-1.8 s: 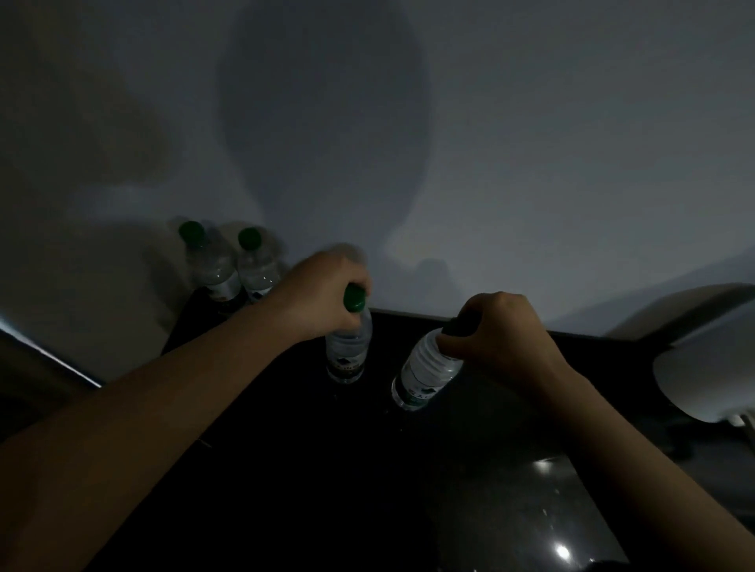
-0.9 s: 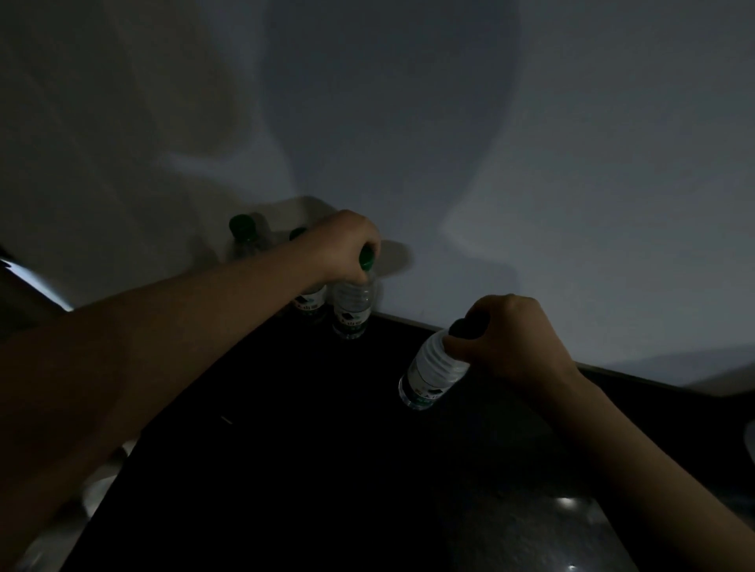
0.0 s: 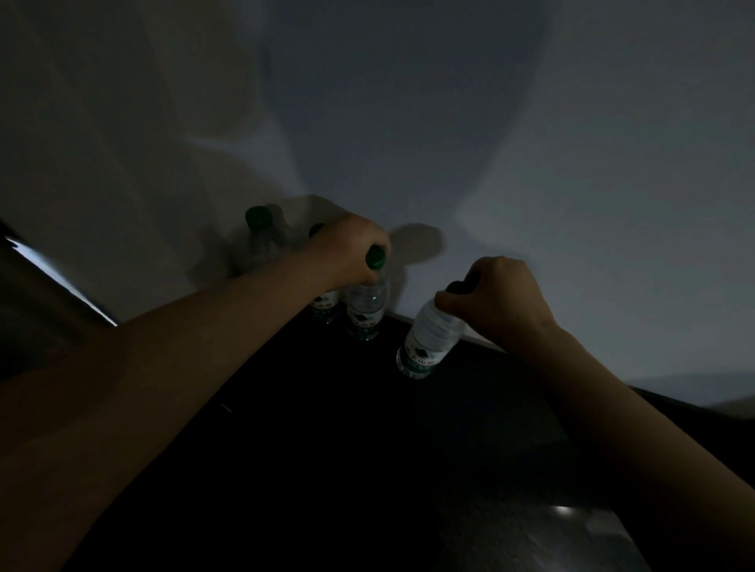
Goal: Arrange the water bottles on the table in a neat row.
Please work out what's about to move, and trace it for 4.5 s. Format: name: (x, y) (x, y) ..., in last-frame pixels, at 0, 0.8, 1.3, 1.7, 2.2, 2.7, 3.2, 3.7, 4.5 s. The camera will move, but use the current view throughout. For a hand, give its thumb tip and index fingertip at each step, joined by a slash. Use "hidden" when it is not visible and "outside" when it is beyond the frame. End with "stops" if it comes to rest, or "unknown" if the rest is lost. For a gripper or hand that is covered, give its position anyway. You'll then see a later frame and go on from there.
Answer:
green-capped water bottle: (367, 300) (370, 301) (370, 301) (366, 300) (356, 278) stops
green-capped water bottle: (433, 334) (416, 311) (416, 308) (407, 292) stops
left hand: (374, 276)/(382, 264) (377, 268)/(381, 258) (377, 268)/(381, 259) (379, 267)/(378, 257) (463, 378)/(464, 360) outside outside outside outside
right hand: (438, 292)/(473, 296) (419, 271)/(451, 275) (416, 271)/(448, 275) (457, 349)/(458, 334) (552, 458)/(545, 438) outside outside outside outside

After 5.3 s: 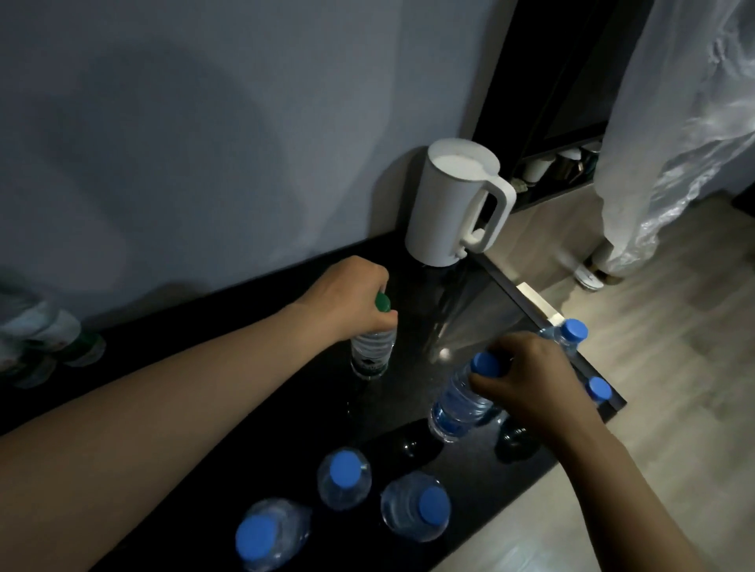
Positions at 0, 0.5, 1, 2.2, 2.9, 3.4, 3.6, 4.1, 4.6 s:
green-capped water bottle: (374, 341) (208, 331) (97, 337) (93, 302) (88, 301) (91, 300) stops
blue-capped water bottle: (465, 400) (307, 342) (199, 320) (182, 302) (152, 283) (138, 280) (136, 281) stops
left hand: (399, 313)/(378, 304) (215, 292)/(187, 289) (77, 297)/(46, 302) (75, 265)/(47, 271) (64, 265)/(34, 266) (68, 260)/(39, 264) (68, 259)/(43, 260) stops
right hand: (470, 375)/(480, 358) (304, 316)/(313, 291) (185, 295)/(193, 274) (167, 276)/(171, 259) (126, 249)/(132, 234) (105, 244)/(127, 234) (100, 244)/(125, 236) (94, 248)/(120, 243) (106, 249)/(123, 232)

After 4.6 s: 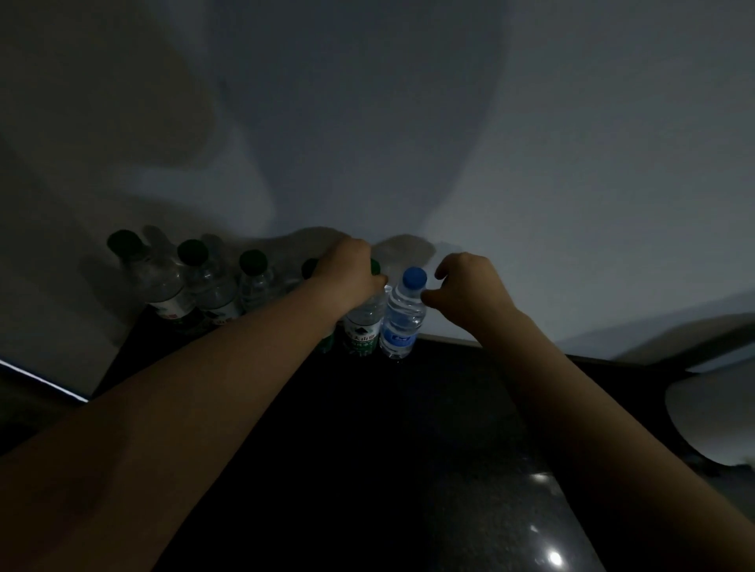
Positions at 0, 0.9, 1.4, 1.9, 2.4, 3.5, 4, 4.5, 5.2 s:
green-capped water bottle: (366, 314) (349, 283) stops
blue-capped water bottle: hidden hidden outside outside outside (530, 500) (482, 378) (470, 335) (462, 330)
blue-capped water bottle: hidden hidden outside outside outside outside (611, 496) (581, 452) (568, 443)
left hand: (386, 274)/(367, 271) (458, 455)/(454, 416) outside outside outside (601, 491)/(571, 472) (525, 350)/(495, 337) (500, 308)/(474, 299) (489, 302)/(466, 290)
right hand: (423, 288)/(440, 275) (534, 484)/(538, 456) outside outside outside outside (633, 469)/(642, 439) (601, 428)/(606, 400) (583, 421)/(589, 394)

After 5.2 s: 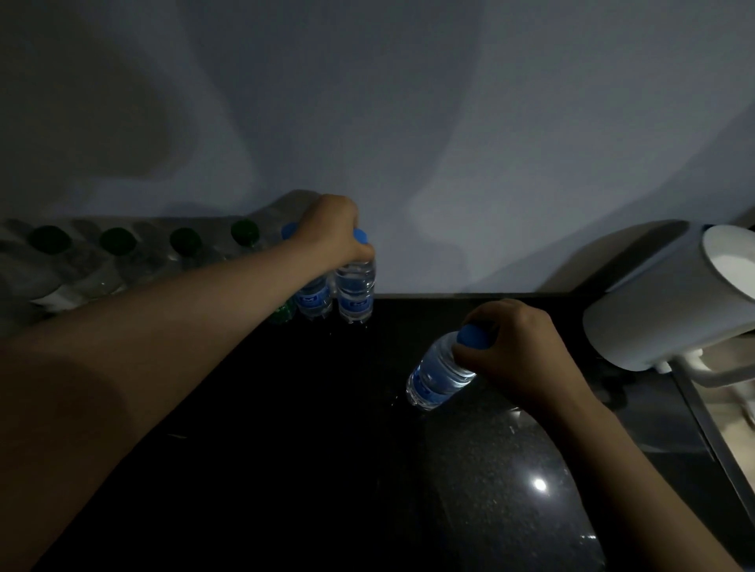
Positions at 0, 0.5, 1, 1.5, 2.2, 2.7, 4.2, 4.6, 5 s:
blue-capped water bottle: (445, 369) (420, 314) (405, 287) (396, 286) (403, 290) stops
blue-capped water bottle: outside outside outside outside outside outside outside (410, 568) (471, 515)
left hand: (370, 248)/(349, 241) (365, 250)/(348, 246) (370, 255)/(353, 245) (371, 252)/(353, 240) (370, 250)/(351, 238) (362, 294)/(352, 275) outside outside outside
right hand: (453, 346)/(460, 321) (429, 281)/(435, 264) (415, 252)/(414, 234) (407, 255)/(398, 236) (412, 261)/(412, 224) (459, 374)/(464, 321) outside outside outside

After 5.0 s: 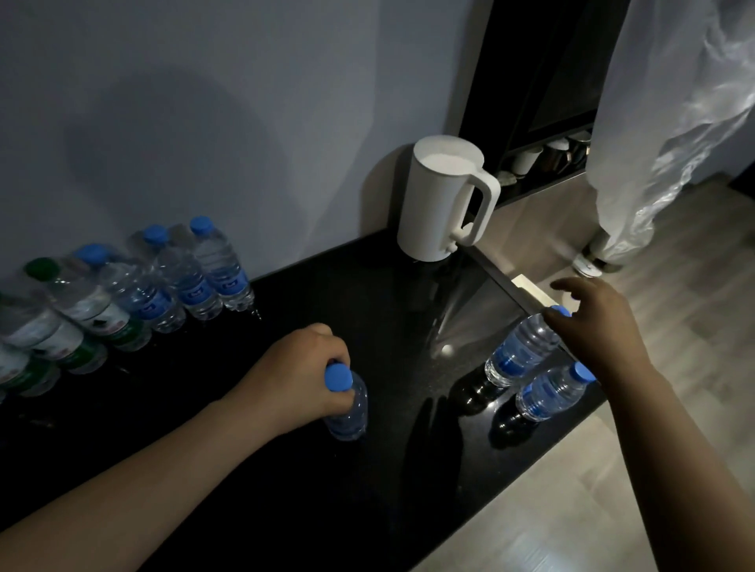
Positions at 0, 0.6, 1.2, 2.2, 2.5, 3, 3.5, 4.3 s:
blue-capped water bottle: (344, 403) (362, 342) (303, 300) (262, 244) stops
blue-capped water bottle: (525, 348) (519, 345) (416, 296) (338, 247) (332, 246) (319, 237) (297, 229) (294, 236)
left hand: (355, 396)/(348, 378) (375, 319)/(362, 307) (307, 272)/(297, 262) (261, 214)/(251, 209) (260, 217)/(250, 213) (261, 224)/(252, 219) (259, 222)/(249, 217) (257, 220)/(248, 214)
right hand: (549, 311)/(554, 284) (534, 323)/(532, 305) (421, 266)/(428, 254) (326, 211)/(339, 203) (322, 209)/(333, 200) (306, 195)/(320, 190) (281, 190)/(297, 185) (277, 198)/(293, 195)

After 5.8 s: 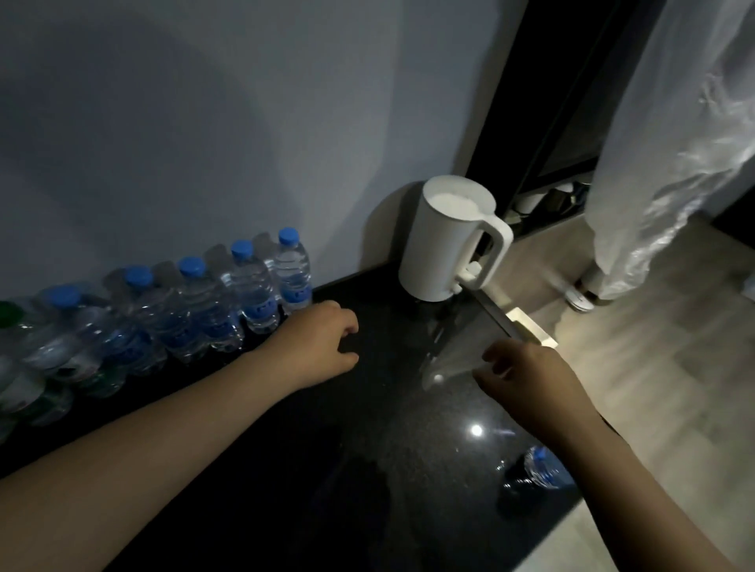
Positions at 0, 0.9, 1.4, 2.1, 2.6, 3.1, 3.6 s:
small blue-capped water bottle: (547, 467) (590, 472) (554, 449) (406, 329) (349, 284) (319, 272) (317, 270)
left hand: (362, 354)/(364, 325) (464, 431)/(466, 399) (424, 429)/(426, 397) (329, 382)/(326, 357) (287, 356)/(284, 334) (252, 352)/(249, 332) (238, 358)/(233, 337)
right hand: (473, 369)/(479, 358) (603, 469)/(600, 433) (555, 428)/(559, 413) (412, 312)/(414, 297) (352, 267)/(352, 255) (321, 254)/(319, 243) (322, 259)/(326, 228)

